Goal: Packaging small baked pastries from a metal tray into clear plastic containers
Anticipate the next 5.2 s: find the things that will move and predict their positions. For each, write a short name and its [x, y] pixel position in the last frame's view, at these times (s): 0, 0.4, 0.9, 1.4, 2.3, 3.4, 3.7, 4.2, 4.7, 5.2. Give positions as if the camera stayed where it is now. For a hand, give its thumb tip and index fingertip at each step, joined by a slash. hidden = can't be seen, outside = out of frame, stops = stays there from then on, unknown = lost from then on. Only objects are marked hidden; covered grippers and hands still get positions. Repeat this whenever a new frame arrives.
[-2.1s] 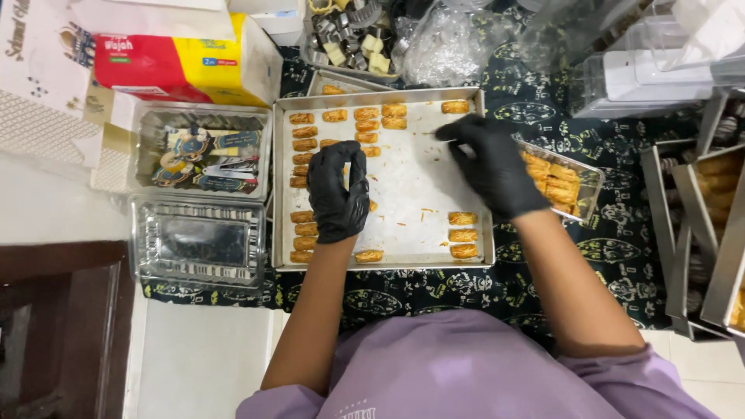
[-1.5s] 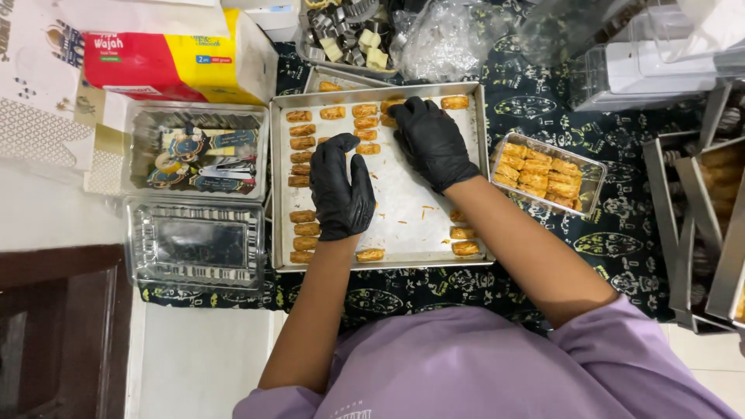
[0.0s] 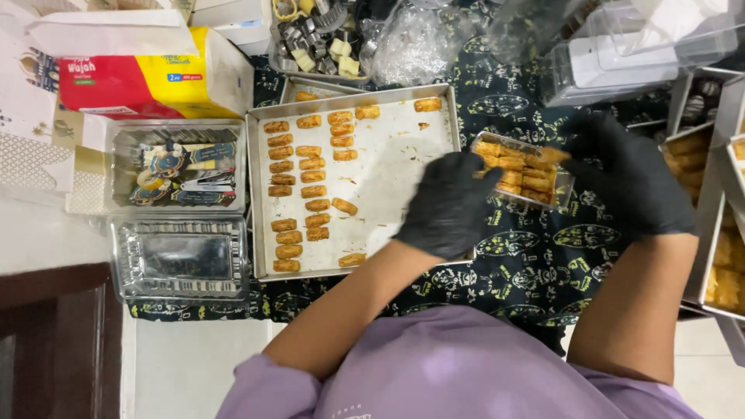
golden oblong pastry: [554, 155] [546, 164] [542, 163] stops
left hand: [480, 203]/[501, 169] [520, 197]/[532, 174] [525, 198]/[534, 184] [526, 202]/[536, 182] [507, 187]/[525, 153] [502, 188]/[521, 152] [500, 185]/[523, 151] [393, 180]/[415, 142] [359, 177]/[380, 151] [349, 183]/[370, 151]
right hand: [571, 171]/[567, 129] [576, 155]/[561, 141] [556, 177]/[561, 145] [558, 182]/[550, 149] [564, 176]/[564, 154] [546, 182]/[558, 153] [549, 180]/[562, 152] [557, 170]/[561, 150] [554, 166]/[549, 150] [532, 156]/[537, 152]

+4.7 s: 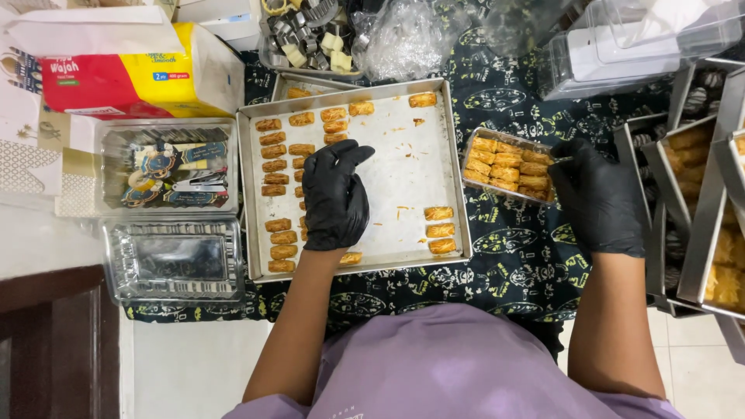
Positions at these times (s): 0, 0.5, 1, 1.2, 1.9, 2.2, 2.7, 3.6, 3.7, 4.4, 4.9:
golden oblong pastry: [311, 218] [311, 218] [311, 218] [311, 218] [311, 218] [311, 218] [311, 218] [311, 218] [311, 218] [315, 211] [503, 138]
left hand: [351, 176]/[371, 149] [340, 183]/[361, 150] [342, 183]/[361, 151] [342, 182]/[362, 151] [324, 162]/[325, 132] [315, 158]/[310, 135] [261, 159]/[264, 143] [183, 196]/[179, 169] [183, 197]/[179, 170] [197, 192]/[187, 171] [207, 193]/[209, 177]
right hand: [550, 162]/[546, 145] [529, 151]/[533, 148] [525, 159]/[512, 143] [519, 159]/[513, 143] [394, 180]/[392, 161] [367, 182]/[367, 170] [349, 217]/[349, 193] [317, 218]/[327, 209] [317, 218]/[328, 210] [325, 216]/[330, 203] [515, 153]/[517, 145]

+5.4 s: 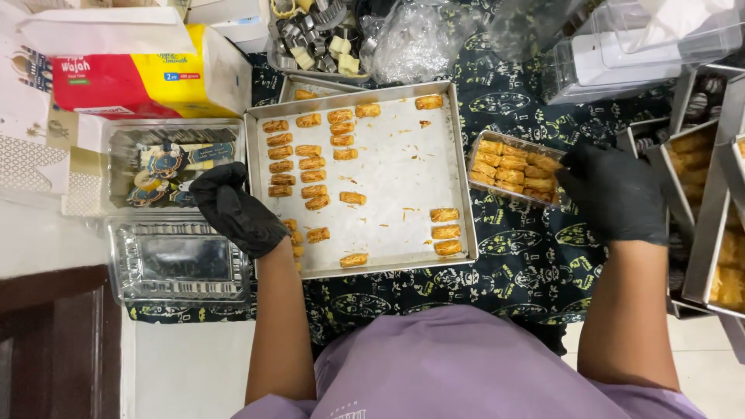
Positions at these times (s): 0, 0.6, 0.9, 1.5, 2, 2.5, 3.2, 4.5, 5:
left hand: [227, 189]/[227, 176] [230, 184]/[233, 175] [232, 183]/[234, 173] [451, 188]/[474, 169] [516, 184]/[542, 154] [518, 184]/[543, 154] [293, 156]/[289, 138] [219, 197]/[227, 186] [226, 196]/[230, 185]
right hand: [559, 176]/[577, 170] [556, 168]/[564, 161] [557, 160]/[565, 157] [559, 169]/[564, 158] [568, 159]/[567, 156] [564, 156]/[568, 154] [690, 166]/[667, 124] [302, 164]/[312, 172] [318, 181]/[326, 169]

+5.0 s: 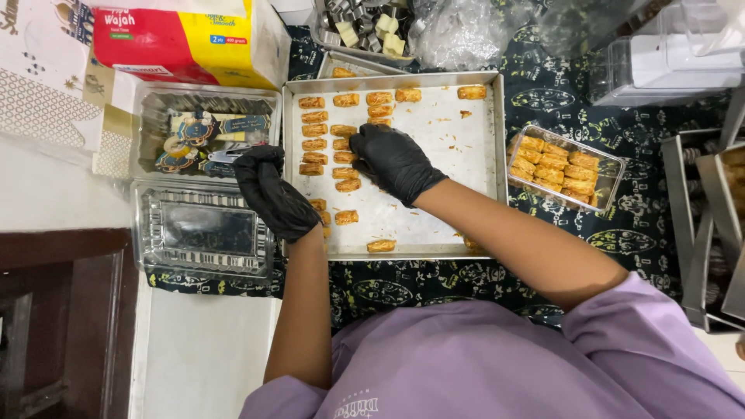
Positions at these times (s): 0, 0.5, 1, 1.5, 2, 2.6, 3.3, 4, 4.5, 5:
golden oblong pastry: [346, 157] [421, 149] [443, 160] [451, 165] [519, 170] [593, 176] [608, 175] [605, 178] stops
left hand: [266, 168]/[270, 158] [271, 163]/[270, 150] [272, 159]/[272, 149] [275, 162]/[284, 157] [283, 153]/[288, 150] [291, 157]/[283, 138] [289, 160]/[293, 151] stops
right hand: [352, 163]/[361, 152] [421, 161]/[430, 142] [451, 172]/[444, 143] [445, 145]/[457, 143] [527, 168]/[533, 129] [694, 202]/[710, 171] [608, 195]/[621, 156] [610, 201]/[613, 159] [600, 199]/[612, 165] [600, 198]/[614, 165]

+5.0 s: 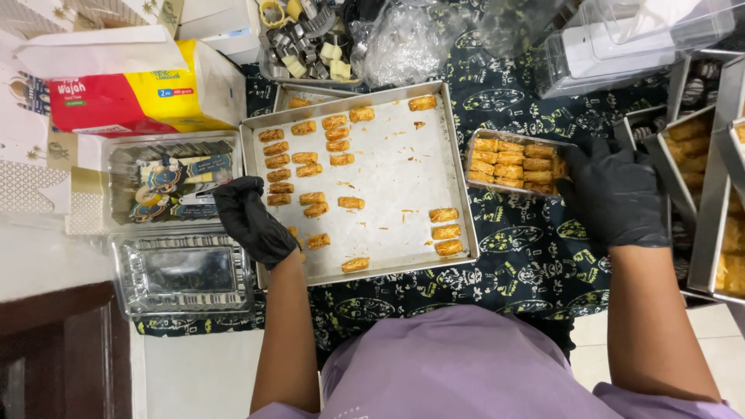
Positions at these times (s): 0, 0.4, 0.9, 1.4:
left hand: [251, 196]/[253, 188] [251, 195]/[250, 186] [256, 182]/[254, 176] [432, 226]/[447, 212]
right hand: [563, 187]/[570, 154] [564, 180]/[565, 153] [575, 163]/[572, 143] [545, 148]/[538, 135]

